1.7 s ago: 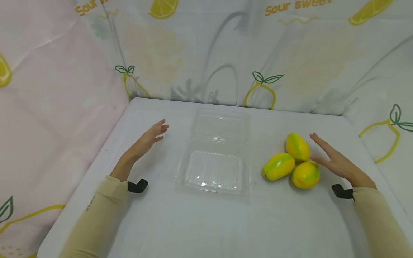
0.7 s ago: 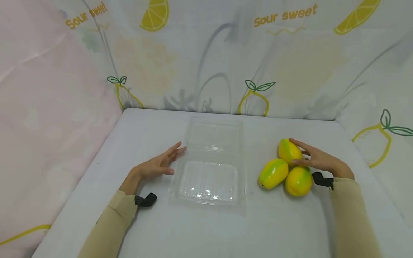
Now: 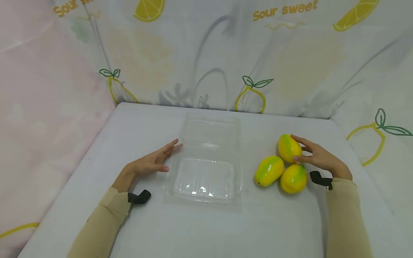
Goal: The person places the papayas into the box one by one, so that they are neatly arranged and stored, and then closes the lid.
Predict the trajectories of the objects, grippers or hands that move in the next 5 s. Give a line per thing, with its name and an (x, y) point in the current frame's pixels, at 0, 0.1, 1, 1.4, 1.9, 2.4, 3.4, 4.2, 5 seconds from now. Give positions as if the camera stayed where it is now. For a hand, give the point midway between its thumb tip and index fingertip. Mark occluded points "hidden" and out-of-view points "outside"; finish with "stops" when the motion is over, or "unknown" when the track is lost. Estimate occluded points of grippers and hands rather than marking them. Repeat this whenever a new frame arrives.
yellow-green papaya: (290, 148) (290, 148) (287, 138) (273, 142) (242, 159) (230, 167) (224, 175) stops
right hand: (290, 146) (290, 145) (288, 139) (273, 144) (242, 163) (228, 170) (221, 177) (221, 178) (225, 174)

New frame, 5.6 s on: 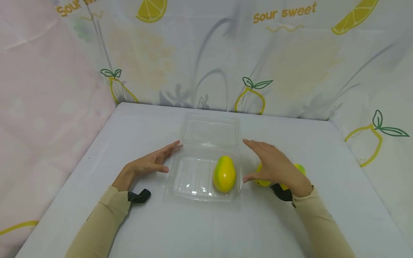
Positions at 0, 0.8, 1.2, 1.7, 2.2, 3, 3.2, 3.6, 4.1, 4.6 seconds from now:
yellow-green papaya: (298, 173) (298, 173) (298, 173) (294, 179) (293, 175) (291, 164) (288, 162) (276, 161) (234, 156) (211, 164)
right hand: (240, 162) (285, 146) (293, 159) (285, 172) (290, 170) (290, 162) (289, 161) (279, 160) (234, 155) (211, 162)

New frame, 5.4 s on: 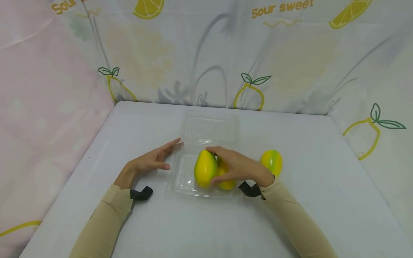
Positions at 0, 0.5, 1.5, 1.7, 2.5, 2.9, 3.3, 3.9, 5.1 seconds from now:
yellow-green papaya: (206, 169) (205, 171) (203, 172) (203, 173) (188, 168) stops
yellow-green papaya: (271, 163) (271, 163) (271, 163) (271, 163) (271, 163) (271, 163) (271, 163) (270, 165) (262, 153)
right hand: (204, 167) (203, 169) (203, 171) (204, 172) (208, 173) (235, 156) (261, 152) (266, 158) (260, 147)

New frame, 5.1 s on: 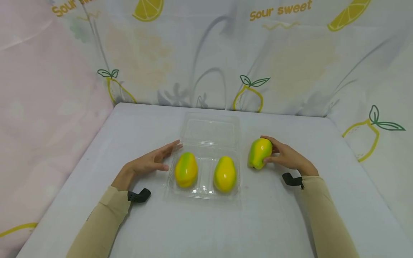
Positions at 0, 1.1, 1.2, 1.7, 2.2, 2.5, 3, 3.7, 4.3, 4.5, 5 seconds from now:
yellow-green papaya: (260, 153) (264, 148) (263, 148) (263, 148) (263, 148) (252, 146) (229, 157) (205, 172) stops
right hand: (259, 149) (264, 145) (264, 145) (265, 146) (266, 145) (254, 142) (232, 151) (208, 167) (204, 168) stops

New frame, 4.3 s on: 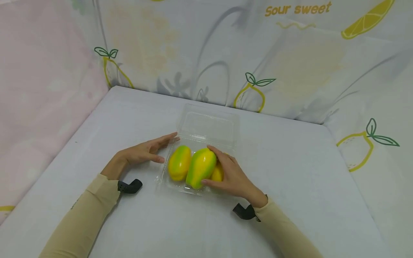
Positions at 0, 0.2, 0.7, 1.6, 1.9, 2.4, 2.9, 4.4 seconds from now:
right hand: (201, 164) (201, 165) (200, 166) (226, 152) (227, 152) (234, 146) stops

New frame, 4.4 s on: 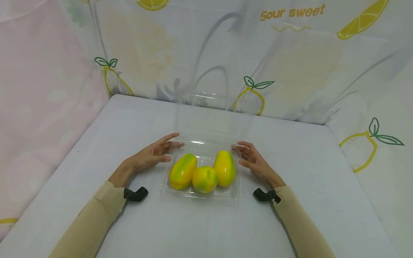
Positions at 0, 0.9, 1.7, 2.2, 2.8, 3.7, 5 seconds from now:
yellow-green papaya: (183, 171) (183, 171) (183, 171) (183, 171) (184, 167) (184, 163) (185, 162)
left hand: (171, 147) (171, 149) (171, 151) (172, 150) (173, 154) (170, 157) (179, 167)
right hand: (235, 152) (238, 156) (240, 160) (237, 162) (234, 158) (233, 166) (229, 174)

